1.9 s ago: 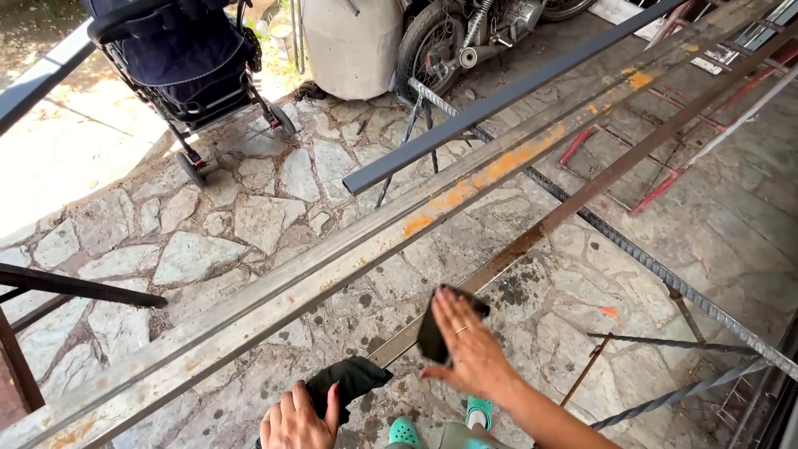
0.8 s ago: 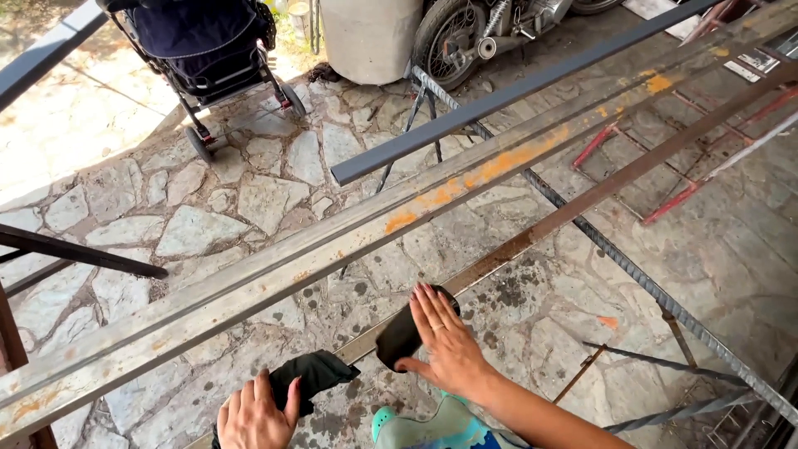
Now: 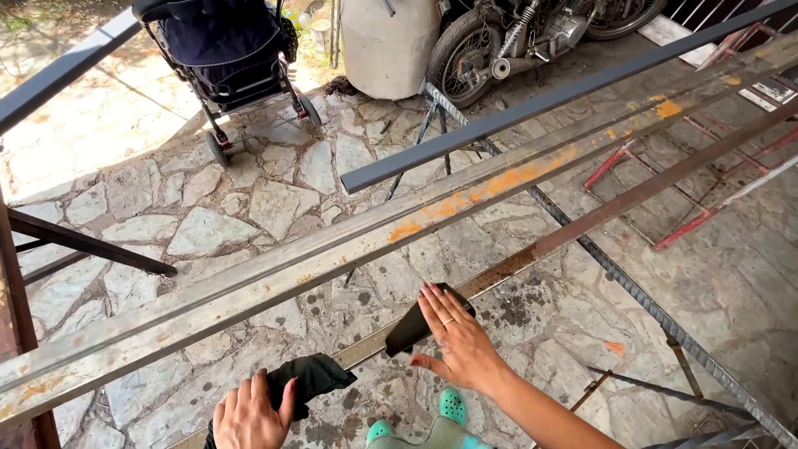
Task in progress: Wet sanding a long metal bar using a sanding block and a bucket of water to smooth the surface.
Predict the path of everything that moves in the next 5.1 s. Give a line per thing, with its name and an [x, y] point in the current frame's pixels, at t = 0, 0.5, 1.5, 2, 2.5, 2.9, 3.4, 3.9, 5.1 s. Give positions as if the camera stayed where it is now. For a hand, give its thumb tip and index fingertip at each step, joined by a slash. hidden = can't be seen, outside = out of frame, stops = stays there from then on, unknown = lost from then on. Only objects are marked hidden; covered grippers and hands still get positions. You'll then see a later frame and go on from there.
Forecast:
black sandpaper sheet: [424, 319] [418, 329] [418, 345] [425, 323] [456, 313] [464, 294] [441, 332] [457, 297] [418, 359]
left hand: [295, 379]/[262, 375] [297, 381]/[264, 380] [291, 381]/[260, 377] [287, 383]/[260, 378] [286, 382]/[260, 378] [286, 382]/[260, 378] [286, 383]/[260, 378] [287, 382]/[260, 377] [298, 406]/[273, 395]
right hand: [410, 360]/[420, 294] [406, 363]/[414, 306] [416, 399]/[421, 320] [406, 371]/[425, 292] [447, 355]/[465, 287] [440, 334]/[468, 266] [435, 378]/[452, 298] [430, 336]/[460, 265] [411, 412]/[414, 328]

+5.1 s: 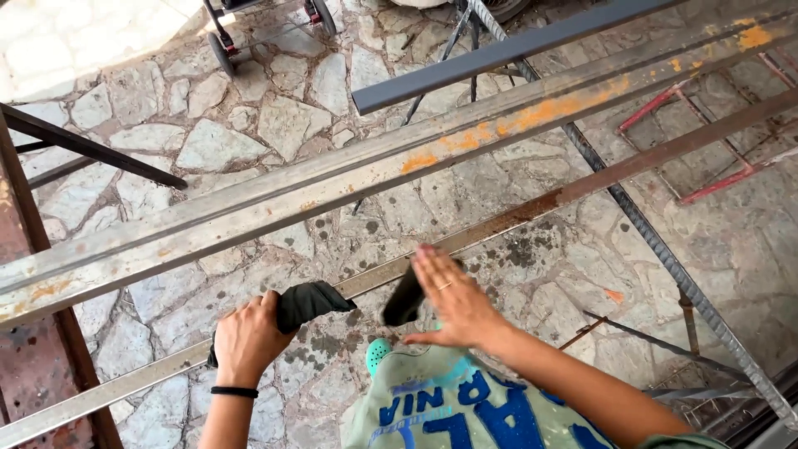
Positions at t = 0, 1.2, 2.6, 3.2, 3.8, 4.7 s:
black sandpaper sheet: [414, 291] [438, 248] [455, 236] [484, 234] [487, 241] [460, 249]
right hand: [402, 339]/[413, 259] [411, 291]/[448, 218] [423, 267]/[469, 202] [457, 274]/[502, 201] [474, 283]/[503, 211] [434, 300]/[454, 216]

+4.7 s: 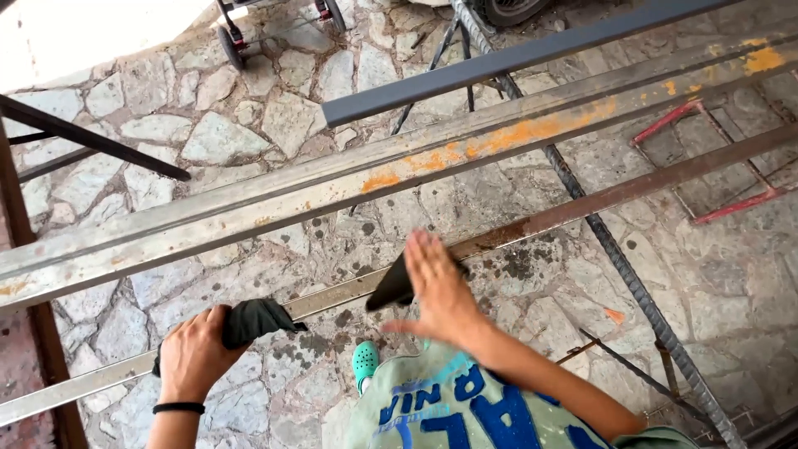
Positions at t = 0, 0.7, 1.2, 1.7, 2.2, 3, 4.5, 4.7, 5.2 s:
dark green cloth rag: [244, 323] [248, 315] [259, 312] [265, 306] [256, 310] [253, 319] [248, 319] [244, 321] [237, 324]
black sandpaper sheet: [409, 278] [368, 280] [326, 333] [330, 297] [267, 320] [269, 338] [391, 278] [367, 298] [425, 265]
left hand: [250, 340]/[225, 318] [246, 337]/[227, 314] [259, 329]/[234, 314] [266, 326]/[235, 308] [265, 325]/[232, 310] [233, 317]/[236, 307] [261, 334]/[231, 309] [257, 338]/[229, 311] [248, 335]/[221, 315]
right hand: [378, 329]/[404, 243] [336, 323]/[376, 244] [308, 375]/[339, 288] [301, 332]/[341, 267] [230, 349]/[266, 280] [236, 377]/[261, 299] [363, 315]/[401, 240] [328, 338]/[352, 258] [399, 305]/[431, 228]

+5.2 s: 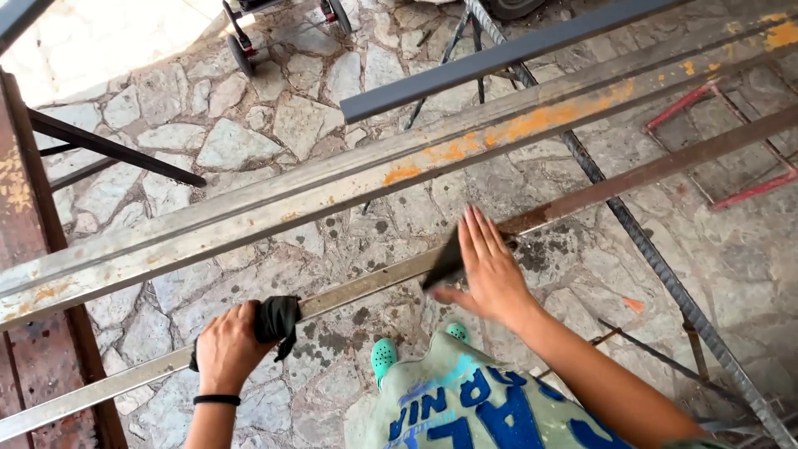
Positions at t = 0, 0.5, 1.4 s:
dark green cloth rag: [268, 322] [264, 325] [549, 218]
black sandpaper sheet: [455, 256] [440, 275] [735, 288]
left hand: [280, 332]/[253, 314] [274, 335]/[255, 310] [547, 214]/[550, 180]
right hand: [431, 296]/[460, 218] [415, 304]/[419, 243] [764, 262]/[724, 233]

